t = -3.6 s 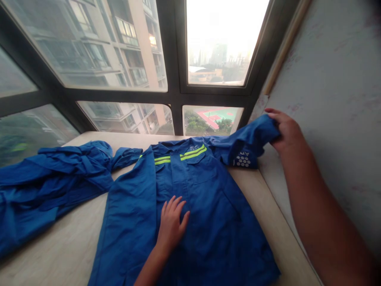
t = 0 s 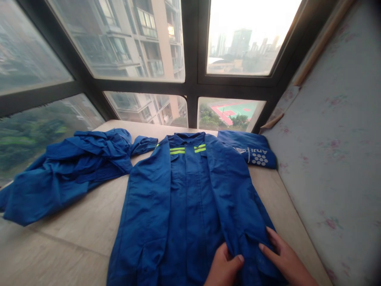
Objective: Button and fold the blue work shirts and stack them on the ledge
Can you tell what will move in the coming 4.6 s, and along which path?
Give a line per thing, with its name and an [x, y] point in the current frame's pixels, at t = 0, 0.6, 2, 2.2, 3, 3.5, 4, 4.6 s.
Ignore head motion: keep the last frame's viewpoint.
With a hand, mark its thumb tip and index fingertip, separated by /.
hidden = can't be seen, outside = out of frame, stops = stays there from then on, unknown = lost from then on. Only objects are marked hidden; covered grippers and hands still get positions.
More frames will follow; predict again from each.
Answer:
left hand: [246, 256]/[244, 240] [219, 243]/[221, 240] [182, 213]/[182, 197] [172, 216]/[174, 202] [131, 170]/[128, 164] [153, 222]/[156, 207] [153, 224]/[155, 207] [234, 278]/[237, 260]
right hand: [261, 243]/[260, 227] [271, 240]/[268, 232] [224, 234]/[221, 216] [227, 241]/[225, 223] [203, 228]/[200, 210] [226, 228]/[223, 209] [228, 226]/[227, 208] [264, 229]/[264, 215]

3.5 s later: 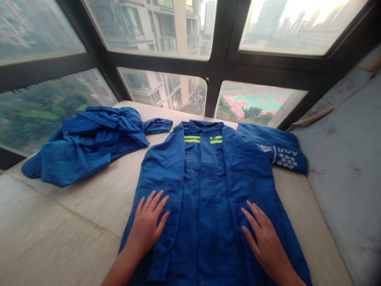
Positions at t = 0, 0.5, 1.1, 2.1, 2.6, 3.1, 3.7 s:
left hand: [166, 212]/[169, 196] [166, 213]/[167, 196] [253, 285]/[257, 268] [279, 285]/[278, 283] outside/[298, 284] [288, 281]/[279, 285] [286, 255]/[275, 249]
right hand: [243, 230]/[240, 209] [244, 227]/[244, 208] [287, 238]/[287, 223] [290, 237]/[282, 229] [271, 179]/[272, 170] [287, 210]/[283, 208] [283, 239]/[269, 231]

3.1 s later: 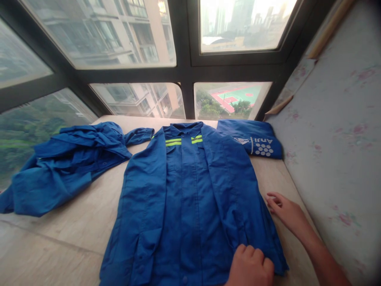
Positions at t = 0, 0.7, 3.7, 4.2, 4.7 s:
blue work shirt with reflective stripes: [188, 195] [188, 197] [179, 194] [195, 194] [198, 194]
left hand: [273, 266]/[265, 271] [265, 242]/[257, 238] unknown
right hand: [267, 197]/[266, 196] [259, 227]/[250, 222] [147, 158]/[141, 157] [189, 153]/[180, 153] [174, 170]/[173, 162]

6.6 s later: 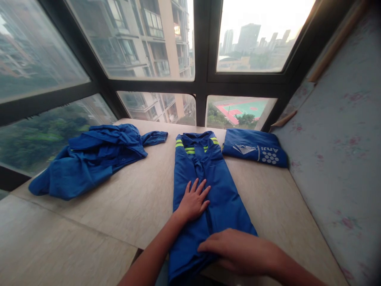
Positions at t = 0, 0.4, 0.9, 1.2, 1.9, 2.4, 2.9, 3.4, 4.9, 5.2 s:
blue work shirt with reflective stripes: [205, 197] [206, 184] [203, 178] [203, 175] [202, 173] [204, 189] [205, 196] [205, 189] [206, 196] [206, 196]
left hand: [209, 203]/[212, 187] [187, 183]/[191, 178] [179, 182]/[175, 175] [179, 178]/[174, 169] [188, 160]/[182, 153] [190, 174]/[185, 167] [188, 162]/[183, 154] [190, 147]/[191, 145] [170, 202]/[183, 196] [171, 200]/[184, 197]
right hand: [215, 264]/[198, 255] [203, 181]/[190, 178] [218, 162]/[220, 154] [225, 169]/[227, 159] [208, 155]/[209, 148] [209, 169]/[209, 162] [209, 160]/[209, 151] [204, 145]/[203, 143] [238, 191]/[227, 185] [235, 190]/[225, 188]

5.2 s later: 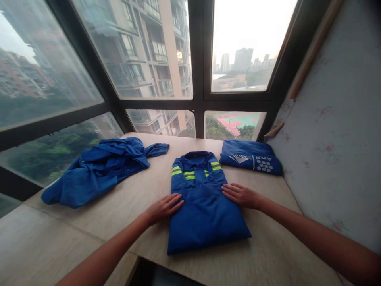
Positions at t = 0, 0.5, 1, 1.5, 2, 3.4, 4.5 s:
blue work shirt with reflective stripes: [204, 201] [204, 205] [203, 199] [199, 187] [201, 188] [210, 214] [223, 203]
right hand: [233, 198]/[222, 196] [233, 199]/[223, 196] [236, 194]/[231, 197] [223, 180]/[224, 183] [225, 180]/[226, 172] [245, 211]/[248, 205] [260, 208]/[261, 202]

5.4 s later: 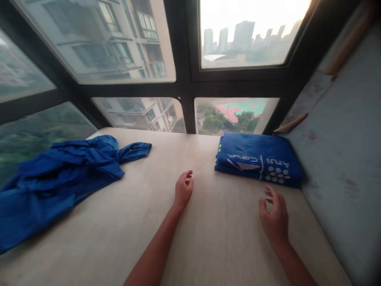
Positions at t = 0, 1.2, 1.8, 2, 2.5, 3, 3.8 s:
blue work shirt with reflective stripes: [74, 163] hidden [186, 224] [188, 225] [189, 237] [192, 239] [178, 243]
right hand: [263, 198]/[264, 186] [222, 216]/[221, 214] [226, 214]/[219, 211] [226, 214]/[220, 208] [223, 264]/[216, 241] [245, 274]/[237, 273] [158, 188]/[163, 181]

